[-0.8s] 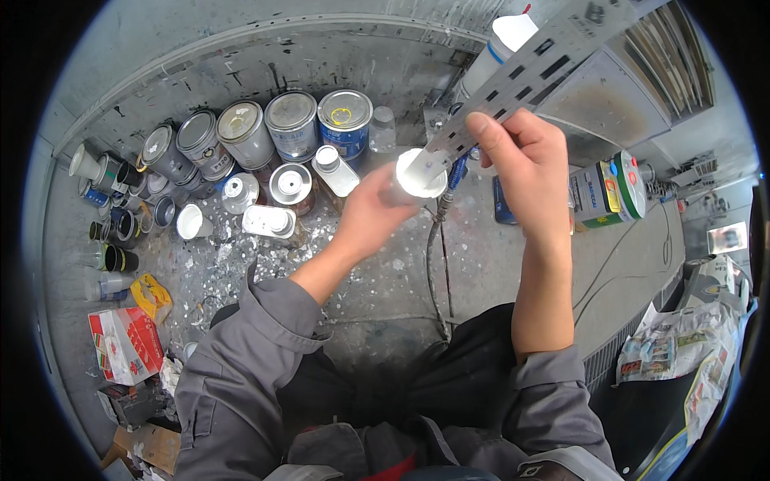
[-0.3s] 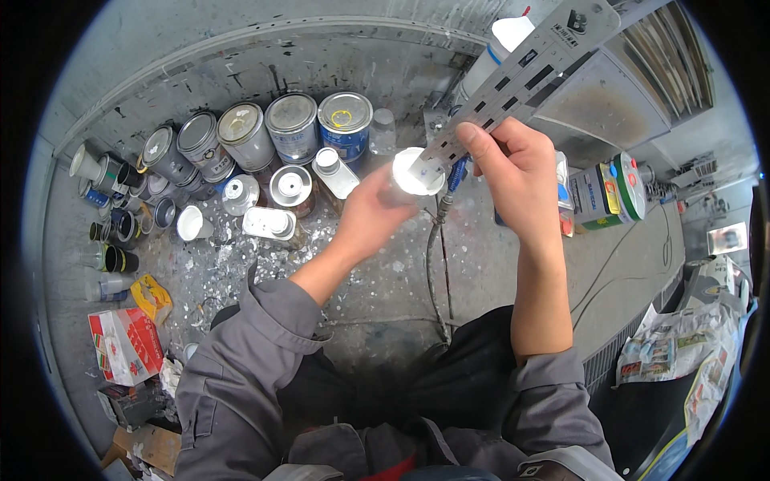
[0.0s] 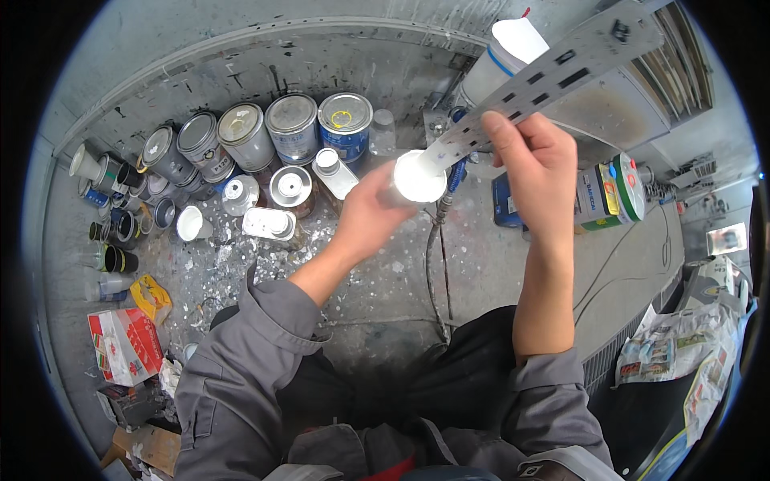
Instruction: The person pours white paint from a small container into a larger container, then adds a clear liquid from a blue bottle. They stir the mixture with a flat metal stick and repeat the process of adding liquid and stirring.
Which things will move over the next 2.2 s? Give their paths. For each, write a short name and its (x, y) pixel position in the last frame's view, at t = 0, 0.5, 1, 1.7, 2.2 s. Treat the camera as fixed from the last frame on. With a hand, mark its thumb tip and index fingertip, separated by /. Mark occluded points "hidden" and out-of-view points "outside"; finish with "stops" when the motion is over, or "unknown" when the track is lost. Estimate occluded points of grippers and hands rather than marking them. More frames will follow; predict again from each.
small plastic cup of white paint: (416, 179) (407, 166) (404, 166) (413, 173) (421, 162)
flat slotted metal stirring stick: (539, 82) (546, 101) (594, 115) (628, 133) (639, 136)
left hand: (410, 210)/(401, 160) (408, 201)/(397, 158) (408, 199)/(395, 156) (415, 203)/(403, 161) (427, 193)/(413, 149)
right hand: (482, 120)/(492, 145) (511, 110)/(509, 138) (584, 115)/(569, 119) (642, 136)/(627, 133) (627, 135)/(611, 130)

